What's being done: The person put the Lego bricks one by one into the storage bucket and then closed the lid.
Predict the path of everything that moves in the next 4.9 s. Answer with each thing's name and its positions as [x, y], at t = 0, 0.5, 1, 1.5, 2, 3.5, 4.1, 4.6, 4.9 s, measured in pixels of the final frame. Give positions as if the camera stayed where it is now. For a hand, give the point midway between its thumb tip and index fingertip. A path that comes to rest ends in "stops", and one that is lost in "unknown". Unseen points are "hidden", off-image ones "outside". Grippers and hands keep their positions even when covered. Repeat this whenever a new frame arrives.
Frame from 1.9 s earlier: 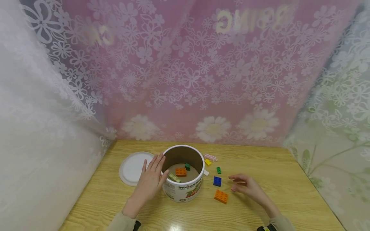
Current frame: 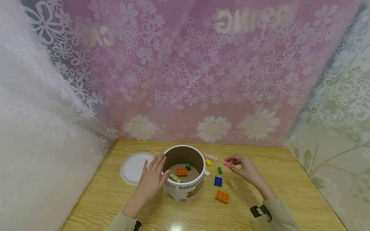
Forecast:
small pink Lego brick: [228, 164] [221, 158] [206, 152] [189, 151] [183, 153] [182, 167] stops
right hand: [230, 164] [222, 158] [208, 153] [192, 152] [185, 153] [195, 147] [218, 154] [223, 167] [221, 174]

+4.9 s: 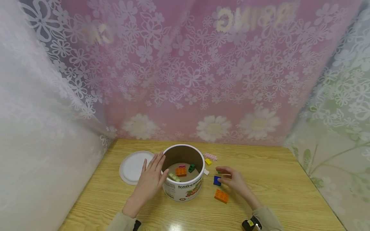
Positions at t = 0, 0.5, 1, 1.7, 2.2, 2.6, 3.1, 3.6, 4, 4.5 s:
blue Lego brick: [217, 181] [218, 180] [220, 175] [221, 163] [217, 154] [208, 152] [196, 153] [193, 155] [193, 156] hidden
right hand: [221, 173] [218, 178] [222, 174] [223, 163] [218, 155] [209, 152] [197, 153] stops

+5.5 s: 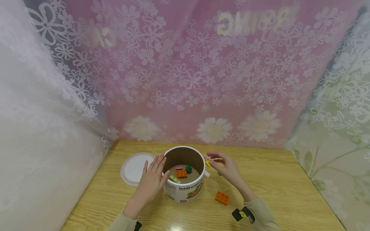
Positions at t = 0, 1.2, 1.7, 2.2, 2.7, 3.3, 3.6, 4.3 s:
orange Lego brick: [222, 198] [222, 197] [222, 197] [221, 191] [221, 186] [223, 176] [224, 169] [218, 158]
right hand: [212, 158] [221, 193] [222, 197] [221, 190] [222, 185] [224, 175] [225, 168] [218, 158]

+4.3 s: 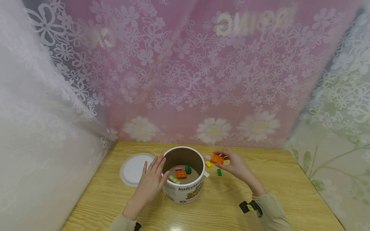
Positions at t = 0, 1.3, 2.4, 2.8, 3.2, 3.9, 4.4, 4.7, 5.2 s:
orange Lego brick: [217, 158] [194, 157] [186, 181] stops
right hand: [218, 159] [194, 157] [196, 155] [201, 151] [213, 149] [219, 160] [221, 169] stops

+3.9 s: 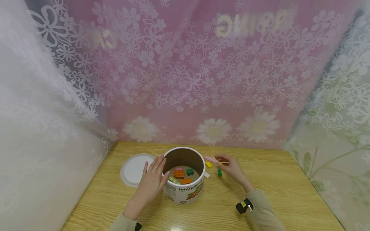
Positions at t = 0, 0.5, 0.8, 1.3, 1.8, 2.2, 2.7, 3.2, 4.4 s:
small green Lego brick: [220, 173] [220, 173] [219, 171] [219, 170] [218, 163] [214, 158] [205, 154] [195, 155] [186, 175]
right hand: [219, 160] [221, 169] [221, 171] [222, 171] [220, 162] [216, 158] [207, 154] [196, 155] [191, 156]

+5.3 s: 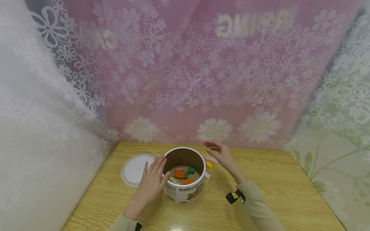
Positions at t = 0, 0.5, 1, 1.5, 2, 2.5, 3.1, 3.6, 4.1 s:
long light pink Lego brick: [212, 159] [212, 159] [212, 159] [211, 159] [212, 159] [213, 154] [208, 149] [200, 147] [187, 151]
right hand: [209, 146] [213, 148] [214, 153] [214, 157] [215, 159] [216, 154] [211, 149] [202, 147] [189, 150]

